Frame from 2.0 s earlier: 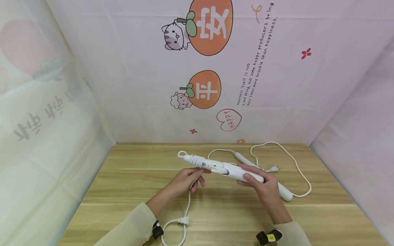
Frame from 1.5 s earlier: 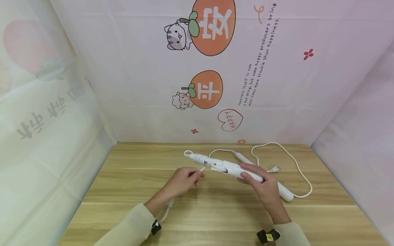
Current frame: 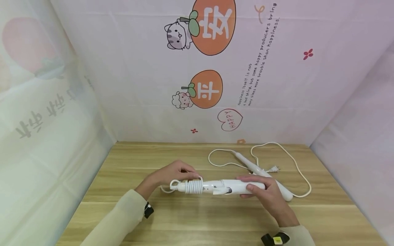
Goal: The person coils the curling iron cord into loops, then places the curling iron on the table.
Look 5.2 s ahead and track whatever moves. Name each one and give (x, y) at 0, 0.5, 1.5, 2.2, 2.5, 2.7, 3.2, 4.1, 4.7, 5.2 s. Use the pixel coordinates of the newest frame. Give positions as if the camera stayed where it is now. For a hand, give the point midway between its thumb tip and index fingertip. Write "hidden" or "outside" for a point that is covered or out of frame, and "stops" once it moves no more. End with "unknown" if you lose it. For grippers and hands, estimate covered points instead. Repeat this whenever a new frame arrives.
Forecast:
white curling iron with cord: (222, 187) (226, 170) (220, 187) (223, 193) (223, 190) (225, 182) (228, 169) (229, 168) (222, 179) (217, 193)
left hand: (202, 178) (209, 180) (203, 178) (206, 185) (212, 184) (211, 179) (214, 175) (208, 189) (199, 176) (202, 182)
right hand: (247, 184) (249, 172) (244, 185) (251, 187) (252, 184) (253, 180) (254, 171) (251, 170) (244, 179) (244, 188)

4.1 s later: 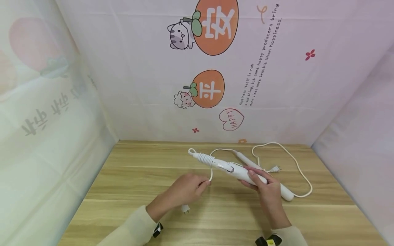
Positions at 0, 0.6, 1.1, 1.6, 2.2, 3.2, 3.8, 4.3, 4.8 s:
white curling iron with cord: (230, 167) (224, 178) (219, 192) (222, 181) (224, 175) (217, 193) (217, 190) (218, 177) (213, 176)
left hand: (209, 187) (200, 175) (204, 181) (208, 181) (211, 189) (204, 184) (204, 185) (205, 181) (201, 177)
right hand: (252, 170) (245, 179) (245, 187) (250, 179) (248, 174) (242, 189) (245, 185) (243, 177) (235, 178)

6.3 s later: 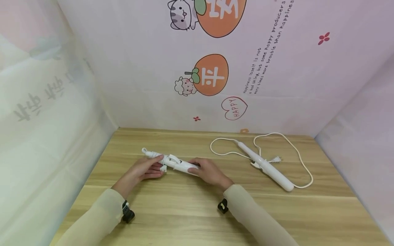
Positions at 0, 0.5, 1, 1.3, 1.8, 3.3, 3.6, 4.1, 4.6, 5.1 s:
left hand: (166, 161) (162, 164) (160, 166) (158, 165) (161, 157) (197, 147) (202, 148) (209, 150) (215, 153) (220, 156)
right hand: (191, 167) (186, 168) (190, 166) (192, 164) (203, 163) (245, 161) (253, 160) (266, 164) (276, 169) (276, 174)

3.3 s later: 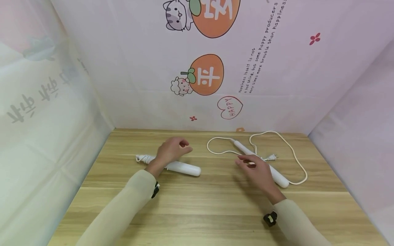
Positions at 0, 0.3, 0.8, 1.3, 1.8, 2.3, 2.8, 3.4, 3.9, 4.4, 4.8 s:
white curling iron with cord: (259, 161) (259, 161) (259, 161) (259, 161) (259, 162) (262, 162) (269, 168) (273, 172) (271, 170) (258, 169) (245, 165)
left hand: (194, 147) (199, 147) (206, 149) (212, 151) (217, 154) (224, 157) (233, 157) (241, 159) (235, 160) (220, 160) (205, 158)
right hand: (241, 159) (249, 158) (262, 161) (272, 166) (272, 171) (278, 171) (289, 175) (291, 179) (291, 173) (281, 171) (267, 168)

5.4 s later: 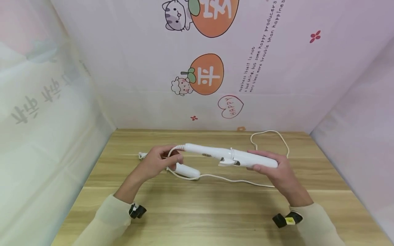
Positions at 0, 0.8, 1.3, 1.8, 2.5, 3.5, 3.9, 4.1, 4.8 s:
white curling iron with cord: (232, 156) (236, 143) (231, 160) (231, 177) (232, 156) (228, 165) (226, 174) (229, 171) (235, 153)
left hand: (188, 155) (187, 150) (195, 171) (195, 170) (203, 161) (188, 157) (190, 156) (193, 156) (202, 163)
right hand: (254, 160) (258, 149) (251, 163) (254, 176) (252, 160) (249, 167) (249, 173) (251, 172) (253, 159)

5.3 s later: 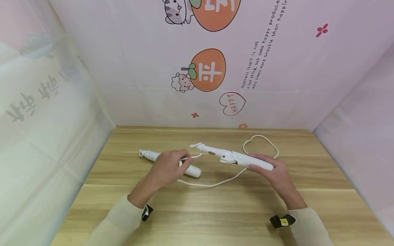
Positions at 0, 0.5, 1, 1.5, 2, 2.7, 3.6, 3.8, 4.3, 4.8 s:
white curling iron with cord: (233, 157) (229, 173) (231, 166) (230, 160) (229, 156) (232, 152) (225, 172) (229, 164) (227, 158) (227, 159)
left hand: (196, 161) (196, 157) (198, 159) (200, 162) (200, 168) (196, 160) (193, 157) (195, 161) (200, 165) (197, 166)
right hand: (254, 161) (251, 172) (254, 168) (252, 161) (251, 158) (253, 156) (249, 169) (251, 165) (248, 159) (247, 161)

